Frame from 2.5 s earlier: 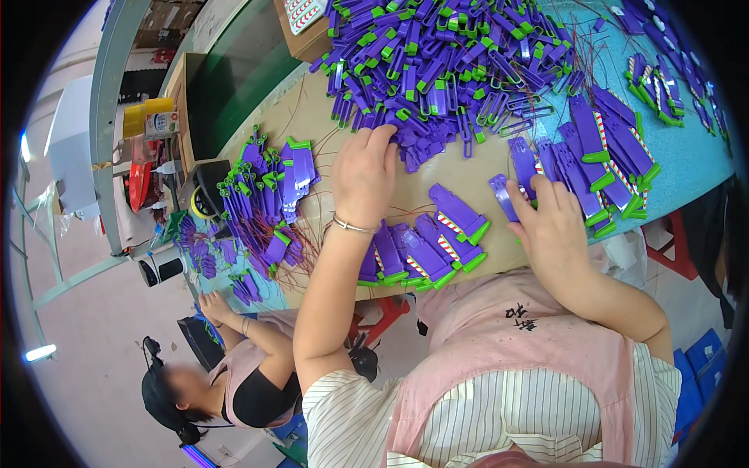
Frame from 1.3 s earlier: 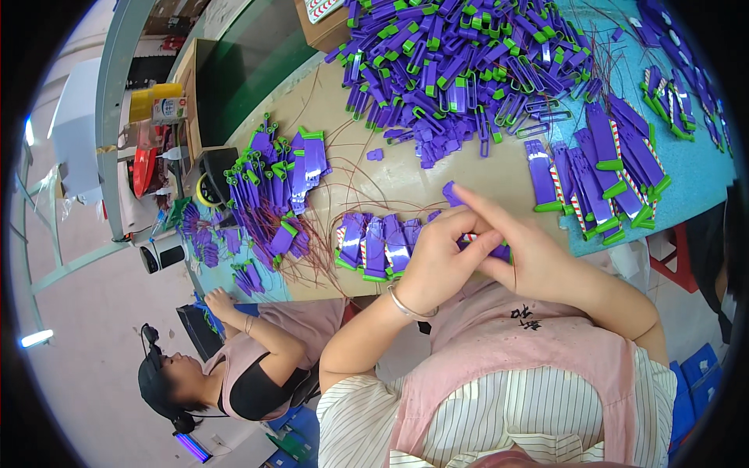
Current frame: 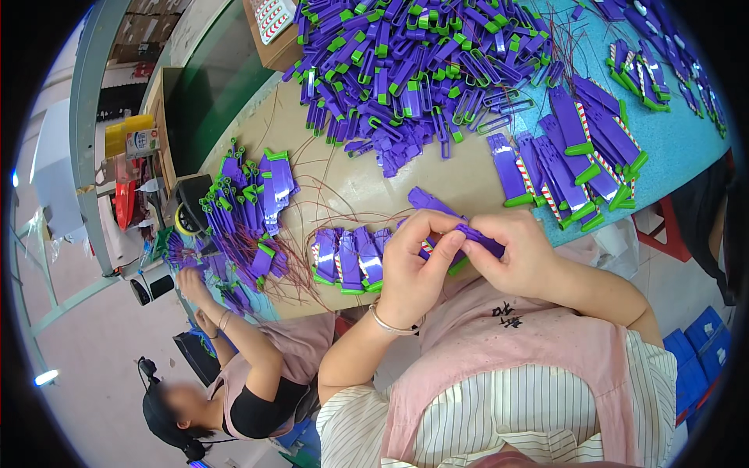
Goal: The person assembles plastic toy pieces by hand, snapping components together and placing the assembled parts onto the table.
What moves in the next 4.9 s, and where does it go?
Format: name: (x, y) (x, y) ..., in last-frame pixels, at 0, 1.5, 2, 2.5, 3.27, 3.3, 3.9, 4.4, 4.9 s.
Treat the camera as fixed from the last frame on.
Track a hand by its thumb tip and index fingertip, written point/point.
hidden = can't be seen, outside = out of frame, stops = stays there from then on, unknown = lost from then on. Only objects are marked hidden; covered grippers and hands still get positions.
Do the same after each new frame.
purple toy wing with striped edge: (482, 241) (441, 215) (441, 215) (441, 215) (441, 215) (441, 215) hidden hidden hidden
purple toy wing with striped edge: (509, 170) (482, 205) (463, 226) (481, 240) (489, 229) (488, 228) (490, 229) (494, 234) (425, 209)
purple clip with green tip: hidden (382, 173) (422, 198) (451, 236) hidden hidden hidden hidden hidden
small flat purple cap: hidden hidden hidden (432, 185) (432, 185) (432, 185) (449, 215) (473, 221) hidden
left hand: (458, 234)/(455, 229) (376, 184)/(370, 174) (437, 218)/(426, 190) (458, 248)/(449, 242) (395, 203)/(412, 216) (406, 203)/(420, 213) (441, 212)/(436, 206) (472, 226)/(468, 221) (388, 210)/(389, 206)
right hand: (465, 247)/(466, 241) (481, 213)/(473, 205) (469, 221)/(460, 233) (466, 262)/(454, 224) (482, 241)/(469, 193) (482, 241)/(469, 196) (473, 241)/(470, 241) (476, 241)/(478, 235) (569, 122)/(581, 89)

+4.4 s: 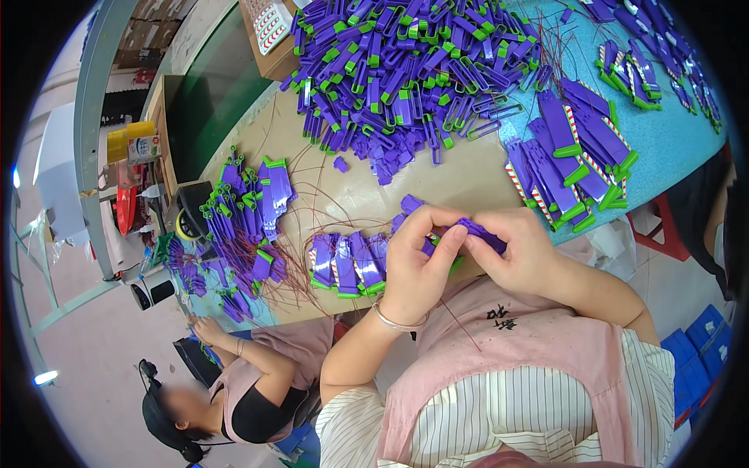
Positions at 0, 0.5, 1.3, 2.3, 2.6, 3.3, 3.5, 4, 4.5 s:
purple toy wing with striped edge: (482, 236) (420, 213) stops
purple toy wing with striped edge: (557, 123) (559, 116) (461, 217) (448, 246) (442, 247) (456, 249) (455, 235) (463, 240) (460, 248)
purple clip with green tip: hidden hidden (415, 210) (425, 240) hidden hidden hidden hidden hidden
small flat purple cap: (341, 165) (341, 165) (341, 165) (341, 165) (341, 165) (339, 165) (411, 222) (443, 233) hidden
left hand: (463, 229)/(459, 225) (382, 216)/(383, 212) (428, 215)/(420, 194) (447, 233)/(437, 238) (459, 241)/(444, 242) (348, 168)/(336, 163) (409, 225)/(401, 218) (446, 240)/(433, 229) (424, 258)/(415, 242)
right hand: (467, 244)/(469, 238) (559, 125)/(570, 92) (466, 218)/(458, 231) (441, 266)/(413, 192) (443, 261)/(416, 193) (450, 261)/(454, 246) (447, 252)/(447, 245) (453, 253)/(457, 245) (458, 256)/(455, 246)

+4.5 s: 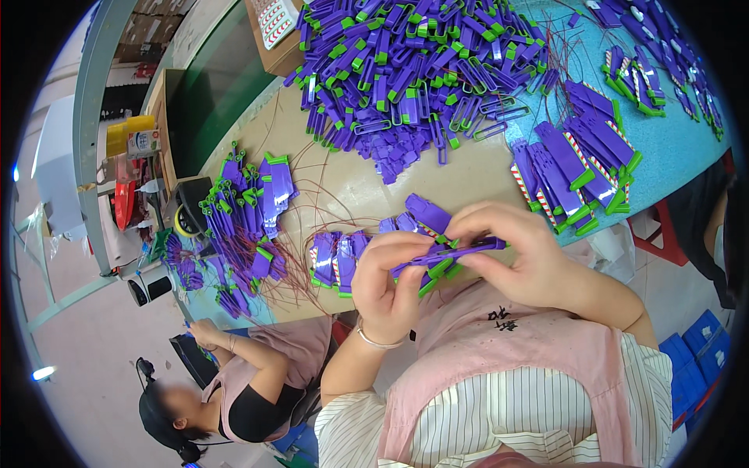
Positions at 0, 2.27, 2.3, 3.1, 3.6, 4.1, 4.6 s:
purple toy wing with striped edge: (466, 249) (450, 227) (450, 227) (450, 227) (450, 227) hidden hidden
purple toy wing with striped edge: hidden (493, 208) (490, 209) (469, 244) (481, 251) (483, 228) (510, 229)
purple clip with green tip: hidden (431, 181) (432, 183) (458, 241) hidden hidden hidden
small flat purple cap: hidden hidden hidden hidden (385, 163) (463, 214) (493, 215)
left hand: (429, 259)/(420, 243) (431, 188)/(421, 183) (431, 193)/(423, 186) (454, 237)/(448, 242) (393, 166)/(379, 154) (456, 227)/(449, 219) (482, 216)/(480, 212)
right hand: (463, 257)/(461, 248) (499, 203)/(484, 219) (496, 205)/(481, 222) (459, 259)/(435, 204) (474, 258)/(470, 241) (469, 238)/(473, 238) (495, 237)/(502, 232)

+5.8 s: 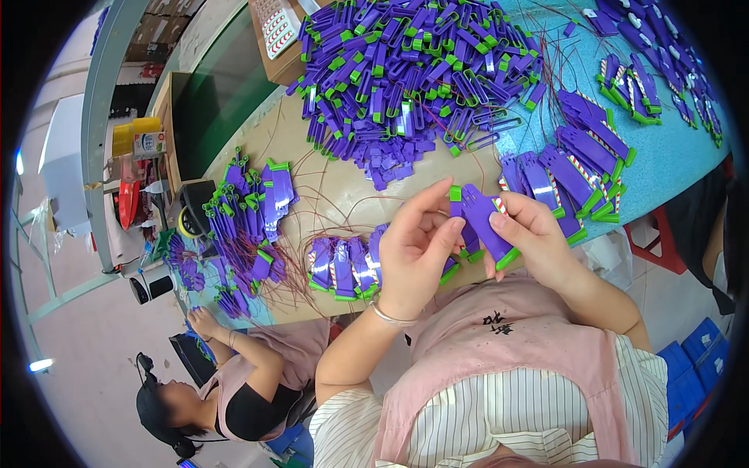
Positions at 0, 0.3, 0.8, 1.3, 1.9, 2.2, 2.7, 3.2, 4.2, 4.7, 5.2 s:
purple toy wing with striped edge: (488, 225) (479, 242) (476, 239) (484, 241) (497, 236) (499, 234) (464, 217) stops
purple toy wing with striped edge: hidden hidden hidden hidden hidden hidden (587, 149) (484, 218) (477, 245) (479, 229) (489, 237)
purple clip with green tip: (455, 205) (463, 235) hidden hidden hidden hidden hidden hidden hidden hidden hidden
small flat purple cap: hidden hidden hidden (420, 190) (470, 225) hidden hidden hidden hidden hidden hidden
left hand: (451, 221)/(437, 176) (470, 248)/(469, 222) (384, 197)/(403, 224) (417, 201)/(409, 191) (468, 227)/(461, 211) (474, 223)/(468, 220) (368, 145)/(366, 131) (455, 222)/(439, 176) (392, 167)/(379, 156) (457, 231)/(447, 225) (470, 231)/(468, 225)
right hand: (492, 213)/(478, 226) (478, 246)/(474, 236) (472, 255)/(453, 219) (471, 259)/(470, 251) (474, 247)/(485, 245) (488, 242)/(505, 237) (572, 194)/(568, 152) (486, 215)/(472, 228) (471, 251)/(467, 232) (463, 241)/(460, 238) (475, 241)/(479, 238)

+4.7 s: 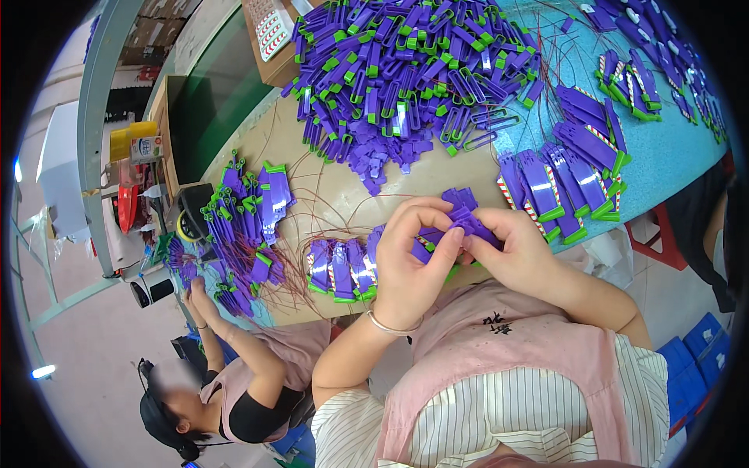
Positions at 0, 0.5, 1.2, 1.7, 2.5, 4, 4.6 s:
purple toy wing with striped edge: (477, 229) (488, 236) (443, 224) hidden hidden hidden hidden
purple toy wing with striped edge: hidden (538, 184) (534, 179) (480, 220) (464, 240) (440, 225) (440, 225)
purple toy wing with striped edge: hidden hidden hidden hidden hidden (538, 198) (511, 206)
left hand: (455, 232)/(445, 226) (468, 232)/(466, 225) (346, 148)/(336, 143) (443, 217)/(430, 179) (354, 187)/(370, 211) (382, 209)/(381, 203) (328, 169)/(321, 163)
right hand: (461, 242)/(458, 239) (474, 242)/(477, 239) (537, 201)/(535, 153) (480, 216)/(469, 226) (467, 251)/(447, 219) (542, 232)/(543, 184) (523, 211)/(506, 213)

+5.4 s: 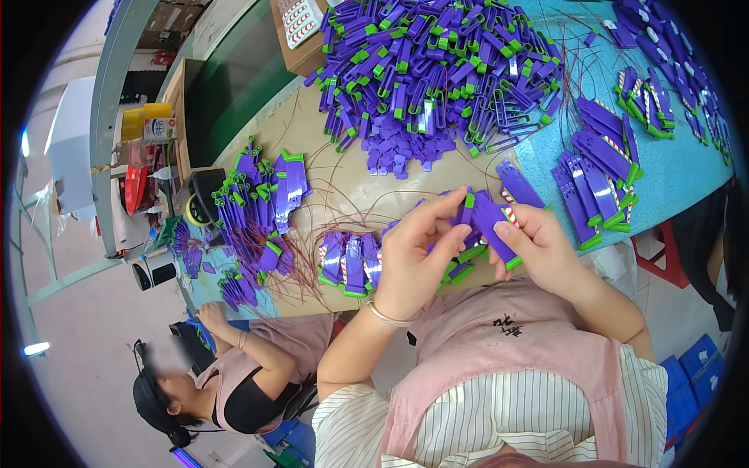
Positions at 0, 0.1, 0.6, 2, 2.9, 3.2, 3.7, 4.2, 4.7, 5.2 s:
purple toy wing with striped edge: (495, 228) (489, 236) (489, 246) (490, 237) (454, 224) (454, 224) hidden hidden hidden hidden
purple toy wing with striped edge: (520, 187) (520, 187) (520, 187) (520, 187) (515, 176) (502, 208) (476, 213) (476, 229) (466, 250) (470, 249)
purple clip with green tip: (466, 211) (461, 211) (466, 239) hidden hidden hidden hidden hidden hidden hidden
purple clip with green tip: hidden hidden hidden hidden (342, 138) (347, 140) (387, 167) (446, 212) (449, 242) hidden
left hand: (460, 230)/(457, 187) (458, 235)/(454, 189) (478, 248)/(468, 241) (469, 228)/(465, 219) (342, 151)/(335, 143) (347, 148)/(341, 142) (454, 240)/(449, 235) (442, 224)/(428, 185) (464, 242)/(457, 244) (375, 156)/(362, 152)
right hand: (499, 222)/(487, 237) (496, 229)/(483, 244) (479, 267)/(467, 200) (477, 245)/(481, 240) (532, 198)/(526, 172) (509, 212)/(499, 214) (484, 207)/(468, 213) (478, 225)/(466, 237) (457, 267)/(443, 201) (469, 258)/(461, 238)

